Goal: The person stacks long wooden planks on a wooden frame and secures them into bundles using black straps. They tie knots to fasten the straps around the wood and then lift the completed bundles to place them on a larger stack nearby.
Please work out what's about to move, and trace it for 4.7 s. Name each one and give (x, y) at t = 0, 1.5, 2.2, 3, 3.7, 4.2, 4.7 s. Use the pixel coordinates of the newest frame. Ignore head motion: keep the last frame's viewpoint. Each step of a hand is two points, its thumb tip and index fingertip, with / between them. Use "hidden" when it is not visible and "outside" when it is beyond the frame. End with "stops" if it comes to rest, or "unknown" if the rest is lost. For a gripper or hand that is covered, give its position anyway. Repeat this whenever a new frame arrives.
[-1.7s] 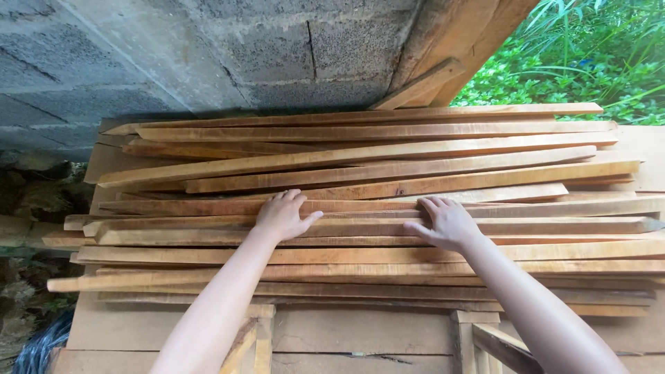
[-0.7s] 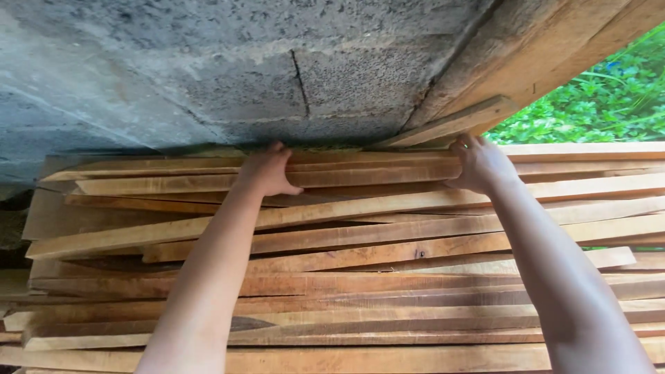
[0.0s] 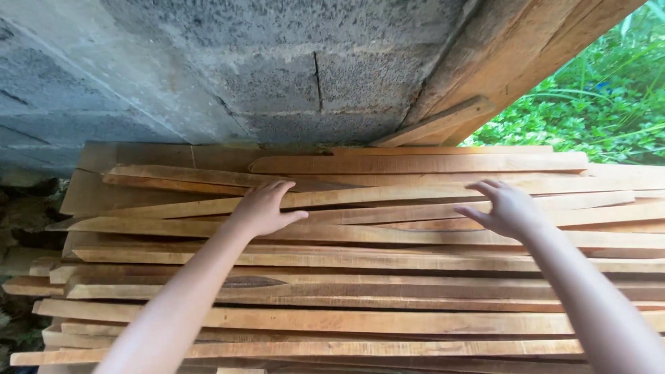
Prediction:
curved pointed wooden plank: (369, 234) (369, 234) (369, 234) (369, 234) (380, 174) (380, 203) (385, 366)
long pale wooden plank: (369, 194) (378, 201) (381, 215) (366, 277) (366, 277) (366, 277) hidden
pinkish-brown wooden plank: (400, 214) hidden (410, 205) (391, 260) (391, 260) (391, 260) hidden
long grey-brown wooden plank: (332, 185) (332, 185) (332, 185) (332, 185) (377, 175) (379, 187) (404, 288)
left hand: (306, 215)/(291, 179) (327, 206)/(308, 180) (332, 235)/(322, 207) (333, 231)/(318, 215) (327, 206)/(316, 164) (310, 216)/(304, 180) (332, 321)/(308, 250)
right hand: (459, 209)/(469, 193) (425, 220)/(439, 193) (440, 242)/(464, 213) (437, 238)/(450, 214) (424, 204)/(436, 175) (459, 200)/(452, 179) (440, 324)/(457, 261)

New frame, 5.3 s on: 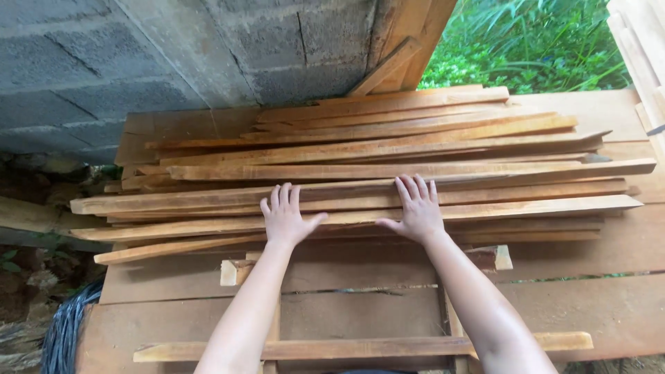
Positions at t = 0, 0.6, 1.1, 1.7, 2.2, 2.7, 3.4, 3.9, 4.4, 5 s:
reddish wooden slat with rough tip: (374, 170) (371, 177) (375, 168) (353, 218) (344, 281) (353, 279) (352, 328) (347, 329) (346, 328) (347, 321)
straight tan wooden slat: (364, 348) (364, 348) (364, 348) (364, 348) (364, 348) (364, 348) (364, 348) (364, 348) (364, 348) (346, 341)
left hand: (324, 218)/(294, 184) (308, 183)/(294, 167) (315, 186)/(304, 161) (315, 235)/(298, 221) (327, 292)/(319, 274) (331, 289)/(321, 267) (327, 342)/(314, 311) (327, 351)/(311, 307) (328, 348)/(311, 303) (309, 349)/(311, 323)
right hand: (378, 223)/(401, 177) (390, 181)/(407, 178) (380, 173)/(400, 161) (389, 219)/(414, 198) (377, 290)/(384, 270) (373, 284)/(381, 270) (372, 335)/(380, 316) (359, 351)/(374, 317) (360, 348)/(374, 316) (379, 349)/(373, 328)

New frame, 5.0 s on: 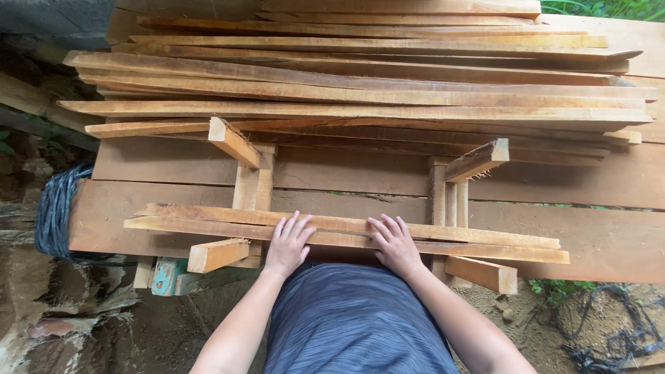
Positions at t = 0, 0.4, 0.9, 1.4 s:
reddish wooden slat with rough tip: (348, 225) (360, 224) (364, 222) (358, 238)
straight tan wooden slat: (346, 240) (361, 209) (364, 200) (356, 224)
left hand: (308, 249)/(311, 226) (318, 215)/(320, 204) (338, 223)/(320, 184) (322, 249)/(315, 217)
right hand: (376, 253)/(373, 233) (387, 218)/(385, 202) (369, 201)/(370, 196) (362, 228)/(363, 215)

